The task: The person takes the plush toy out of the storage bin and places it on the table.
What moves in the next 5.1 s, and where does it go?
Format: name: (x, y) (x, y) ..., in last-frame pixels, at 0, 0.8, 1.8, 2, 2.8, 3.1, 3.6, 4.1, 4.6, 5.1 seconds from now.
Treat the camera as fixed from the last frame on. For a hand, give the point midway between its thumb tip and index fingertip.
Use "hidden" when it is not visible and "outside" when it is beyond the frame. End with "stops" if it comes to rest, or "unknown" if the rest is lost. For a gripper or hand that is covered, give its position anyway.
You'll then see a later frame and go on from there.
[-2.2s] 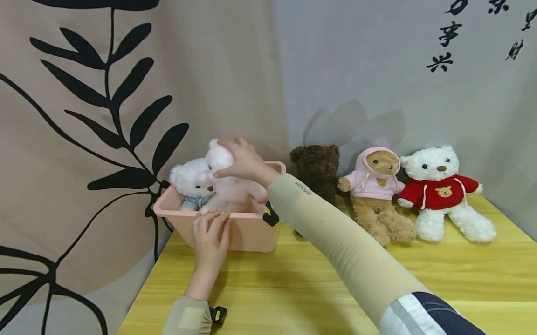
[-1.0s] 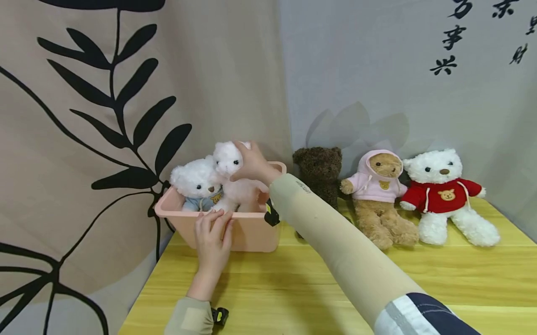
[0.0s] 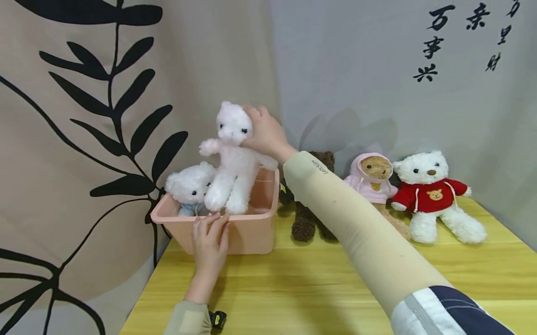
pale pink plush bear: (236, 158) (340, 195) (351, 236) (349, 233) (351, 234) (345, 227) stops
right hand: (236, 124) (346, 154) (350, 200) (348, 198) (339, 192) (331, 186) (273, 166) (219, 146) (198, 150) (209, 152)

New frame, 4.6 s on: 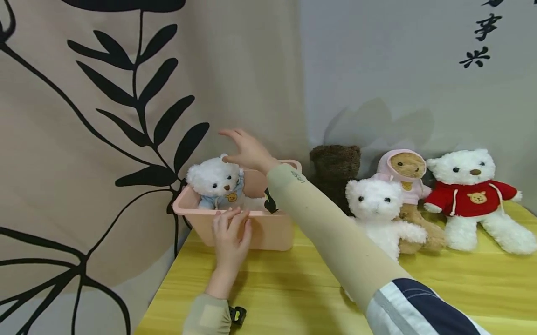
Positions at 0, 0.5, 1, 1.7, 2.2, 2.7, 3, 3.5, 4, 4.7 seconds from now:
white teddy bear in blue hoodie: (222, 196) (222, 196) (222, 196) (220, 198) (221, 198) (221, 198) (222, 199) (222, 199) (223, 196) (238, 144)
right hand: (219, 143) (230, 145) (216, 174) (220, 183) (220, 183) (220, 182) (219, 183) (220, 184) (219, 176) (231, 117)

